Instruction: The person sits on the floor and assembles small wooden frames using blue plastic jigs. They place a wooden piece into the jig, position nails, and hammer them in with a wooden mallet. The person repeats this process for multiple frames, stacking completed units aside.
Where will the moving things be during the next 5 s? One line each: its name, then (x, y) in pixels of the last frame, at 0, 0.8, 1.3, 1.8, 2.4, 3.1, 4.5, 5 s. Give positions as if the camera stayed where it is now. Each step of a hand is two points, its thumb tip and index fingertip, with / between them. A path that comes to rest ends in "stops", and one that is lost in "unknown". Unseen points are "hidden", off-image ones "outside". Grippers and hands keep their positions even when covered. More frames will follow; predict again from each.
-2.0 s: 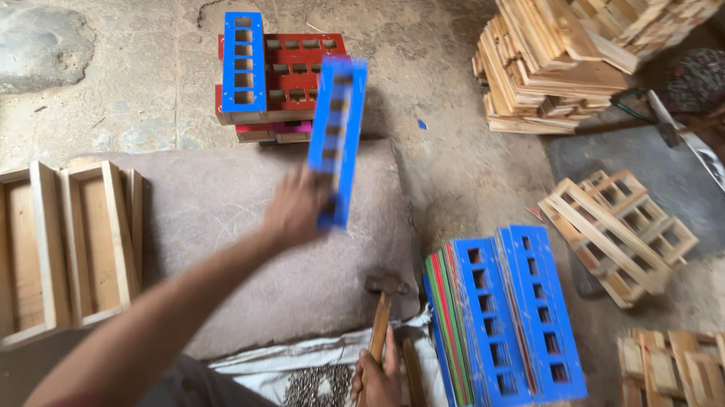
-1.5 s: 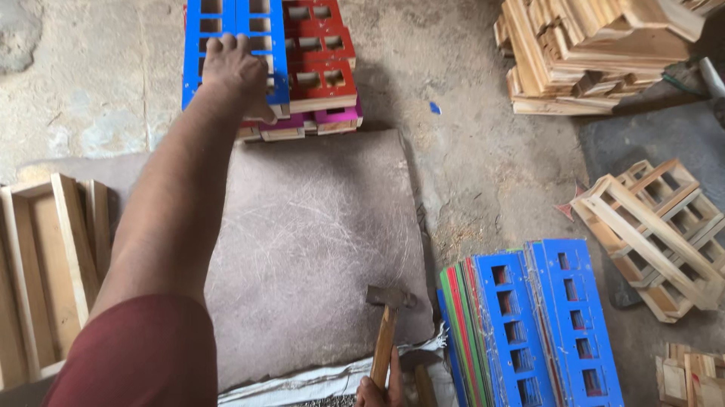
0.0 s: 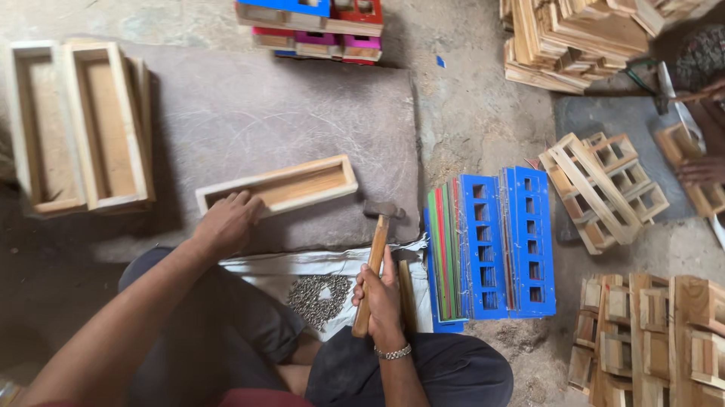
ball-peen hammer with wooden handle: (374, 265) (369, 262) (376, 215) (367, 290) (344, 281) (340, 270) (353, 285) (364, 279)
long open wooden box frame: (279, 190) (259, 193) (260, 194) (259, 196) (337, 193) (326, 192) (285, 211) (285, 211)
blue six-hole faceplate: (483, 245) (483, 245) (483, 245) (483, 245) (483, 245) (483, 245) (486, 249) (349, 216)
left hand: (256, 220)/(259, 206) (252, 191)/(247, 186) (251, 194)/(249, 190) (200, 215)/(195, 205) (275, 221)/(266, 200) (260, 226)/(257, 216) (468, 248)/(470, 240) (355, 247)/(346, 229)
right hand: (363, 267)/(385, 245) (356, 277)/(378, 247) (358, 256)/(378, 221) (350, 299)/(373, 269) (323, 310)/(337, 273) (314, 291)/(338, 258) (373, 280)/(395, 261) (372, 279)/(399, 259)

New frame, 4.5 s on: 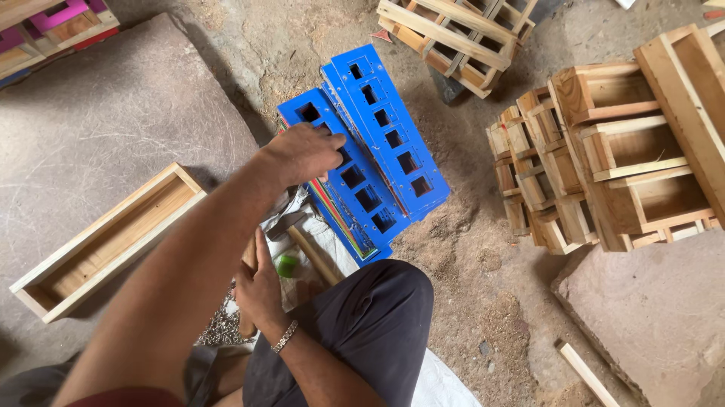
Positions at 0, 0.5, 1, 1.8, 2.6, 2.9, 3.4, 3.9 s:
ball-peen hammer with wooden handle: (248, 266) (265, 253) (266, 239) (275, 260) (275, 260) (275, 260) (275, 260) (266, 235)
long open wooden box frame: (110, 241) (110, 241) (110, 241) (108, 238) (108, 229) (110, 230) (124, 233) (120, 233)
blue six-hole faceplate: (344, 167) (160, 213) (91, 235) (107, 235) (105, 227) (107, 228) (120, 231) (116, 229)
left hand: (319, 177)/(319, 168) (181, 241)/(162, 228) (93, 264)/(52, 252) (74, 302)/outside (61, 288)/outside (48, 286)/(40, 276) (59, 287)/(51, 277) (207, 323)/(209, 307)
right hand: (233, 261)/(260, 227) (240, 258)/(266, 222) (214, 256)/(232, 219) (189, 222)/(162, 161) (185, 218)/(159, 148) (180, 218)/(193, 154) (186, 224)/(198, 158) (233, 286)/(265, 247)

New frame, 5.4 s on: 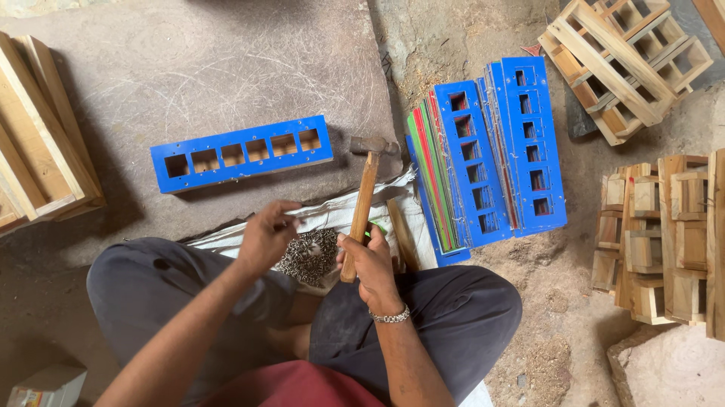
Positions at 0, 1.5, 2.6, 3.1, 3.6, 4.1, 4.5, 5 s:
ball-peen hammer with wooden handle: (362, 207) (362, 208) (336, 161) (342, 158) (340, 164) (338, 164) (423, 160) (360, 146)
left hand: (296, 224)/(297, 215) (296, 126)/(301, 122) (297, 126)/(279, 107) (297, 125)/(277, 105) (297, 124)/(277, 103) (295, 125)/(275, 104) (284, 127)/(274, 107) (285, 124)/(274, 106)
right hand: (340, 235)/(349, 225) (348, 205)/(356, 194) (322, 194)/(334, 160) (325, 189)/(334, 153) (326, 194)/(336, 160) (325, 195)/(333, 161) (346, 174)/(362, 164) (326, 180)/(339, 151)

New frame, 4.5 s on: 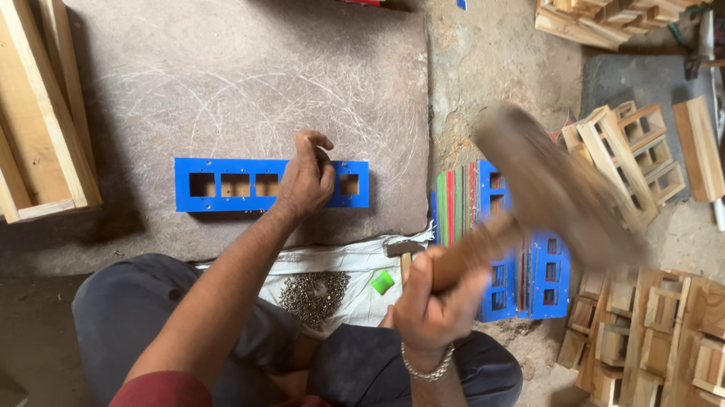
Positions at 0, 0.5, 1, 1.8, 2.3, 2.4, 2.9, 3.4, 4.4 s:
ball-peen hammer with wooden handle: (481, 243) (401, 200) (368, 209) (391, 273) (391, 276) (396, 276) (386, 270) (385, 275) (392, 274)
long open wooden box frame: (272, 188) (272, 188) (272, 188) (280, 198) (287, 192) stops
blue six-hole faceplate: (272, 184) (272, 184) (272, 184) (280, 194) (287, 188) stops
left hand: (322, 162)/(319, 140) (326, 160)/(321, 140) (325, 161)/(319, 142) (201, 227)/(207, 150) (263, 238)/(272, 188) (300, 278)/(306, 257) (319, 300)/(325, 292) (260, 231)/(265, 224) (218, 158)/(219, 153)
right hand: (417, 256)/(436, 249) (373, 240)/(397, 216) (359, 251)/(378, 216) (385, 281)/(405, 252) (385, 282)/(404, 255) (383, 281)/(403, 253) (377, 278)/(399, 250) (378, 281)/(396, 253) (385, 277)/(401, 249)

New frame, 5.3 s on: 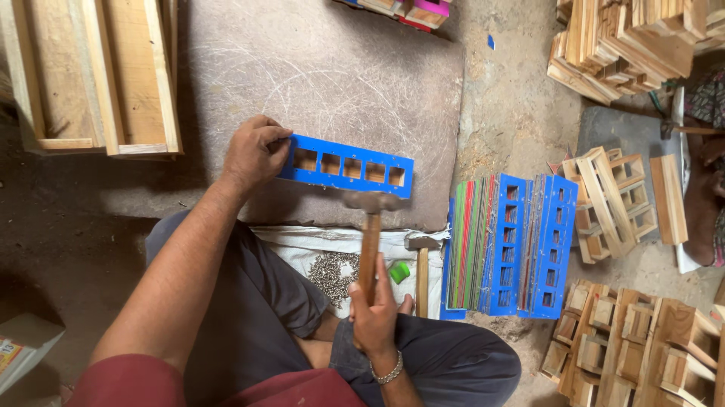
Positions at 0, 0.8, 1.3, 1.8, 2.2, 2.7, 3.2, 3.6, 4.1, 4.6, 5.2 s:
ball-peen hammer with wooden handle: (368, 254) (322, 181) (317, 176) (323, 171) (321, 175) (309, 177) (308, 166) (322, 180) (402, 272) (405, 269) (405, 261)
long open wooden box frame: (340, 168) (340, 168) (340, 168) (340, 168) (340, 168) (340, 168) (340, 168) (340, 168) (324, 161) (281, 136) (295, 166)
blue six-hole faceplate: (340, 165) (340, 165) (340, 165) (340, 165) (340, 165) (340, 165) (340, 165) (340, 165) (325, 156) (283, 132) (296, 179)
left hand: (285, 141)/(288, 134) (282, 139)/(264, 108) (283, 137)/(261, 108) (283, 138)/(262, 110) (279, 138)/(258, 107) (265, 136)/(255, 113) (265, 139)/(256, 114) (265, 136)/(254, 110) (298, 177)/(307, 126) (298, 165)/(312, 112) (331, 192)/(325, 151)
right hand: (353, 286)/(380, 254) (318, 221)/(333, 182) (320, 218)/(330, 177) (321, 215)/(334, 174) (321, 216)/(333, 175) (318, 212)/(332, 179) (310, 213)/(319, 174) (317, 224)/(334, 187) (385, 286)/(413, 261) (390, 278)/(417, 256) (391, 276)/(419, 249)

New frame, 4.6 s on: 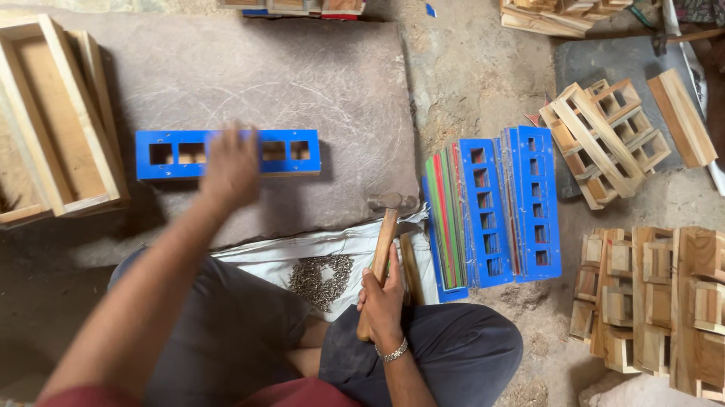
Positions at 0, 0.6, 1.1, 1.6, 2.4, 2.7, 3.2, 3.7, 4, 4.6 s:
ball-peen hammer with wooden handle: (379, 258) (371, 250) (351, 201) (347, 209) (372, 254) (375, 262) (375, 259) (375, 248) (376, 240) (372, 243)
long open wooden box frame: (229, 157) (251, 182) (252, 179) (252, 185) (245, 181) stops
blue six-hole faceplate: (229, 153) (254, 194) (255, 191) (255, 198) (246, 177) stops
left hand: (253, 181)/(249, 126) (287, 199)/(274, 160) (282, 196)/(269, 170) (280, 199)/(269, 170) (311, 253)/(307, 231) (322, 314)/(322, 293) (322, 289)/(323, 284) (299, 149)/(301, 144) (310, 146)/(312, 142) (311, 153)/(315, 147)
right hand: (363, 271)/(391, 243) (360, 268)/(384, 235) (341, 239)/(357, 202) (342, 246)/(358, 208) (365, 263)/(383, 236) (365, 269)/(383, 241) (366, 269)/(385, 241) (366, 258)/(384, 233) (369, 255)/(385, 230) (368, 250)/(373, 231)

